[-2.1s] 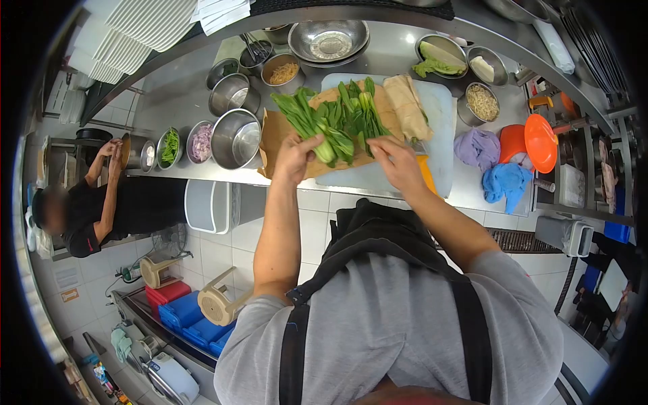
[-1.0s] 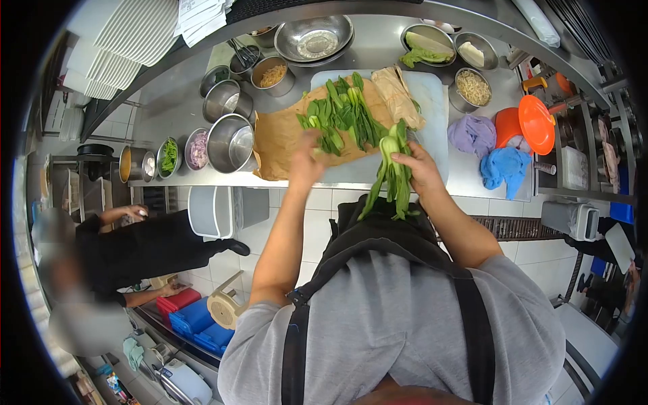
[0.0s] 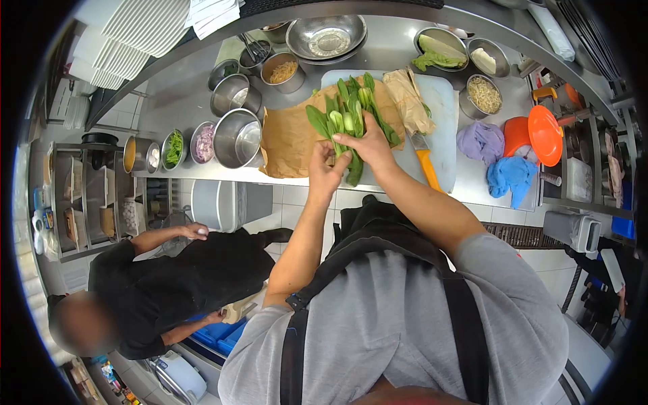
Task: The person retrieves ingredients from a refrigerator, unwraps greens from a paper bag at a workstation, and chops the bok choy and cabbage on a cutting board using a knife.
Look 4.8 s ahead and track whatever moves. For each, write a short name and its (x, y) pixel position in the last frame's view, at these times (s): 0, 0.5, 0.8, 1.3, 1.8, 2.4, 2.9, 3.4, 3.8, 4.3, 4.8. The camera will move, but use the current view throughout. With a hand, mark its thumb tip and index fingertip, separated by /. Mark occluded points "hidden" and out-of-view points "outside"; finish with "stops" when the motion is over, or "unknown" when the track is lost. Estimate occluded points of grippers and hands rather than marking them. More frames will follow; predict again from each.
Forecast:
bunch of bok choy: (351, 134) (366, 143) (387, 148) (380, 144) (379, 159) (394, 144) (397, 166) (421, 166) (417, 153) (450, 136) (463, 125)
pile of leafy greens: (362, 99) (362, 99) (362, 99) (362, 99) (362, 99) (362, 99) (362, 99) (362, 99) (362, 99) (379, 98) (380, 102)
left hand: (340, 151)/(332, 145) (353, 156)/(343, 144) (335, 152)/(328, 141) (355, 143)/(361, 123) (391, 146)/(374, 119) (363, 121)/(355, 103) (394, 145)/(385, 126) (348, 145)/(333, 146) (303, 143)/(295, 135) (403, 137)/(398, 108) (394, 114)/(391, 92)
right hand: (339, 134)/(356, 112) (353, 136)/(363, 115) (382, 138)/(390, 116) (376, 145)/(381, 113) (386, 157)/(392, 129) (414, 135)/(403, 128) (391, 174)/(403, 143) (418, 170)/(418, 152) (413, 163)/(414, 141) (447, 135)/(463, 117) (449, 114)/(450, 103)

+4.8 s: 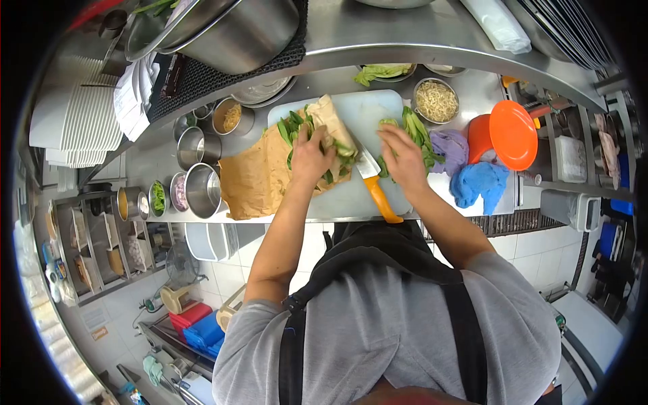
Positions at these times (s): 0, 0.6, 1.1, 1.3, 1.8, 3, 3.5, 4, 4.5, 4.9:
brown paper wrapper: (283, 164) (284, 167) (286, 159) (290, 167) (293, 164) (307, 188) (319, 179) (336, 173) (479, 268) (537, 315)
pile of leafy greens: (309, 145) (292, 155) (294, 165) (297, 177) hidden hidden hidden hidden hidden hidden
left hand: (332, 148)/(325, 126) (312, 145)/(291, 127) (299, 152)/(290, 135) (306, 165)/(307, 147) (278, 172)/(281, 166) (273, 182)/(272, 177) (287, 183)/(286, 168) (310, 189)/(317, 165) (465, 269)/(483, 250) (577, 255)/(575, 247)
right hand: (382, 143)/(382, 130) (323, 139)/(336, 131) (330, 148)/(335, 144) (310, 175)/(313, 168) (317, 196)/(293, 183) (287, 199)/(288, 183) (337, 187)/(344, 194) (337, 173)/(361, 154) (494, 291)/(498, 264) (546, 337)/(553, 306)

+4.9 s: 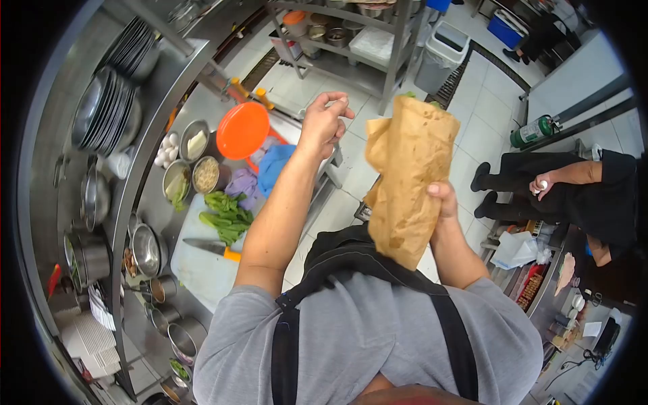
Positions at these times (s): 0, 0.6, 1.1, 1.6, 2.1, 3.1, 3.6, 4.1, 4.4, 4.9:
brown paper wrapper: (412, 180) (432, 104) (508, 61) (545, 49) (554, 37) (545, 15) (514, 12) outside outside outside
left hand: (346, 101)/(345, 98) (424, 69)/(431, 71) (487, 58)/(491, 59) (517, 32)/(516, 32) (541, 33)/(542, 35) outside/(528, 1) (519, 3)/outside outside outside outside
right hand: (427, 185)/(404, 154) (447, 106)/(432, 90) (520, 63)/(504, 54) (555, 52)/(540, 41) (562, 38)/(551, 33) (549, 16)/(542, 14) (510, 9)/(504, 6) outside outside outside

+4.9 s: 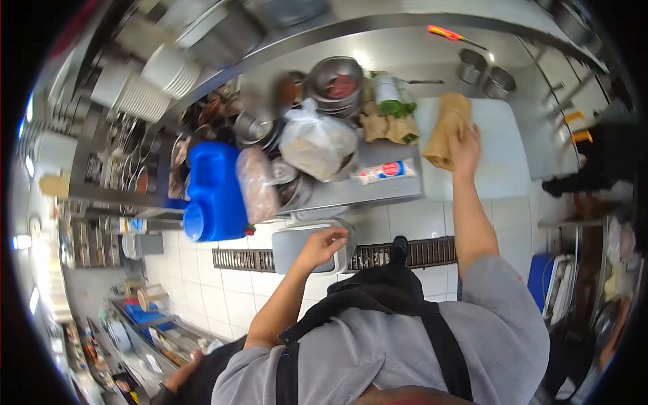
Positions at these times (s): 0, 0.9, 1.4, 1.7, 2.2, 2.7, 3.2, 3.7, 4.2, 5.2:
bunch of bok choy: hidden (127, 212) (127, 212) (127, 212) (128, 206) (117, 213) (124, 216) (115, 217) (123, 217) (124, 216)
left hand: (340, 238)/(343, 229) (144, 324)/(141, 319) (156, 307)/(158, 309) (123, 263)/(123, 264) (128, 206)/(122, 204) (116, 217)/(113, 208) (120, 213)/(120, 211) (109, 215)/(110, 212) (121, 216)/(120, 211) (121, 211)/(121, 211)
right hand: (451, 132)/(464, 126) (232, 292)/(235, 290) (159, 246)/(163, 244) (143, 233)/(146, 232) (144, 235)/(147, 238) (120, 223)/(120, 218) (123, 221)/(124, 216) (117, 212)/(119, 212) (122, 221)/(122, 219) (123, 221)/(122, 218)

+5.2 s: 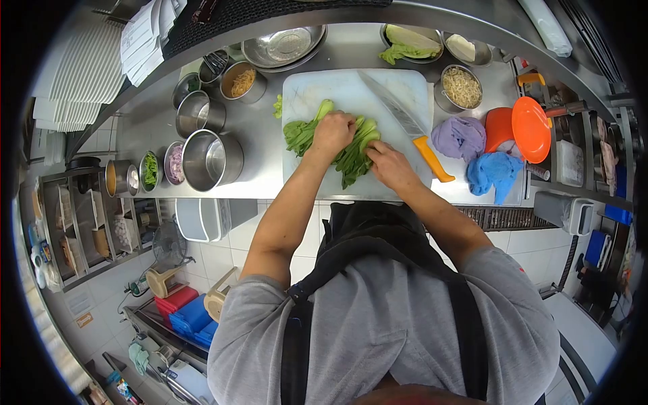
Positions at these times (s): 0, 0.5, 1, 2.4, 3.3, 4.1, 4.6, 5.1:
bunch of bok choy: (340, 143) (352, 143) (349, 143) (352, 149) (350, 147) (345, 136) (339, 145) (339, 145)
orange-handled knife: (413, 132) (414, 127) (401, 152) (367, 140) (362, 145) (372, 166) (394, 170) (417, 160)
left hand: (353, 126)/(350, 126) (349, 129)/(339, 109) (368, 151)/(344, 119) (351, 146)/(345, 126) (325, 156)/(319, 143) (332, 155)/(313, 132) (256, 49)/(248, 49) (289, 2)/outside
right hand: (376, 164)/(367, 151) (426, 160)/(426, 137) (415, 176)/(416, 170) (386, 158)/(389, 158) (382, 168)/(383, 167) (397, 188)/(398, 185) (400, 185)/(405, 173) (421, 184)/(425, 175)

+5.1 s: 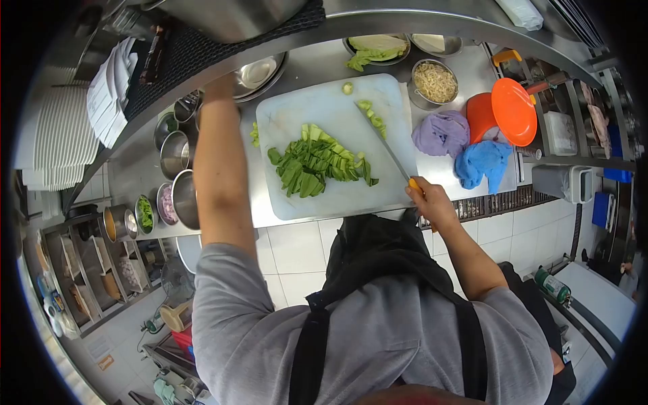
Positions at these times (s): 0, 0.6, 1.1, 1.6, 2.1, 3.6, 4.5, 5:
bunch of bok choy: (317, 163) (317, 163) (331, 154) (327, 146) (351, 137) stops
orange-handled knife: (400, 166) (409, 173) (392, 199) (385, 199) (375, 110) (390, 159) (397, 186) (386, 173)
wide steel bowl: (253, 73) (293, 45) (320, 29) stops
cabbage wedge: (374, 50) (374, 50) (374, 50) (374, 50) (374, 50) (374, 50) (357, 36) (304, 126)
left hand: (241, 30)/(224, 22) (318, 29)/(307, 28) (359, 165)/(337, 145) (342, 146)/(337, 135) (314, 10)/(308, 9) (345, 17)/(339, 2) (344, 22)/(349, 19) (293, 97)/(305, 103)
right hand: (408, 190)/(410, 180) (421, 206)/(424, 184) (401, 220)/(399, 193) (394, 220)/(385, 189) (379, 132)/(377, 104) (398, 192)/(394, 162) (405, 220)/(405, 193) (397, 212)/(395, 188)

